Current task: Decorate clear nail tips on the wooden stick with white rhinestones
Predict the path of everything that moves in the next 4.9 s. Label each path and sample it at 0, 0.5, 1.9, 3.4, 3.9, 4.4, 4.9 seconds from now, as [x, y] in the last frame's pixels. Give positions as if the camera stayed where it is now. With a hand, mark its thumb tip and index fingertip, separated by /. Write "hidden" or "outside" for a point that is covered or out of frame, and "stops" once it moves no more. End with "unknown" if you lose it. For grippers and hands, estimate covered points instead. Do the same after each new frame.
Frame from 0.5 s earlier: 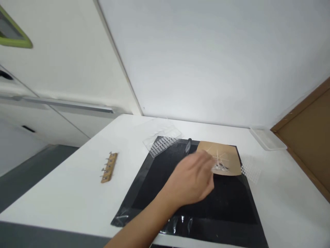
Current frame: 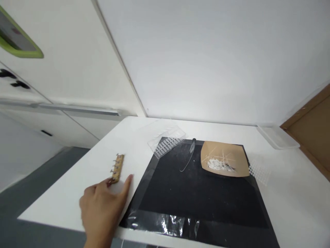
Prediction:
wooden stick with metal nail stands: [117, 169] [140, 172] [221, 175] [219, 169] [220, 172] [222, 180] [222, 180]
left hand: [129, 177]/[112, 182] [140, 180]/[131, 186] [213, 186]/[208, 184] [212, 181]/[210, 185] [211, 178]/[210, 183] [214, 180]/[207, 184] [215, 182]/[208, 185]

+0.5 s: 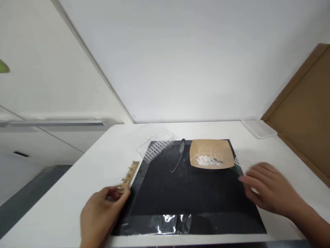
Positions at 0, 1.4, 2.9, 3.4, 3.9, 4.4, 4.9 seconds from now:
wooden stick with metal nail stands: [128, 178] [205, 169] [204, 164] [205, 166] [206, 173] [206, 173] [205, 170]
left hand: [130, 186]/[121, 193] [202, 181]/[198, 180] [200, 176]/[199, 180] [199, 173]/[198, 178] [202, 175]/[195, 179] [202, 177]/[197, 180] [201, 175]/[198, 178]

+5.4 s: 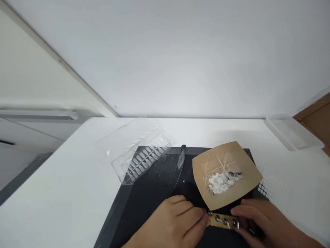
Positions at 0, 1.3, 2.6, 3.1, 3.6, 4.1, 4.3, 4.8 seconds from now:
wooden stick with metal nail stands: [223, 221] [225, 226] [224, 224] [224, 223] [224, 224] [227, 224] [232, 232] [229, 223]
left hand: [207, 223]/[209, 223] [218, 244]/[218, 238] [214, 241]/[211, 238] [212, 240]/[207, 241] [214, 240]/[207, 240] [214, 235]/[211, 232] [214, 236]/[212, 231] [213, 234]/[209, 228]
right hand: [242, 223]/[234, 217] [240, 225]/[235, 225] [241, 225]/[236, 226] [241, 225]/[236, 226] [242, 227]/[235, 225] [243, 242]/[244, 222] [246, 245]/[247, 219] [252, 228]/[250, 217]

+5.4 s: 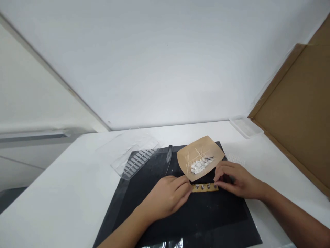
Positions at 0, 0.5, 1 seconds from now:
right hand: [217, 184]/[216, 183] [212, 188]/[212, 185] [212, 187]/[213, 186]

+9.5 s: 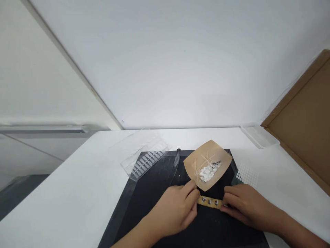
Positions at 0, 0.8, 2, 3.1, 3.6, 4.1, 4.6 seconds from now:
left hand: [194, 200]/[196, 203] [194, 201]/[198, 199] [194, 202]/[200, 196] [194, 204]/[196, 202] stops

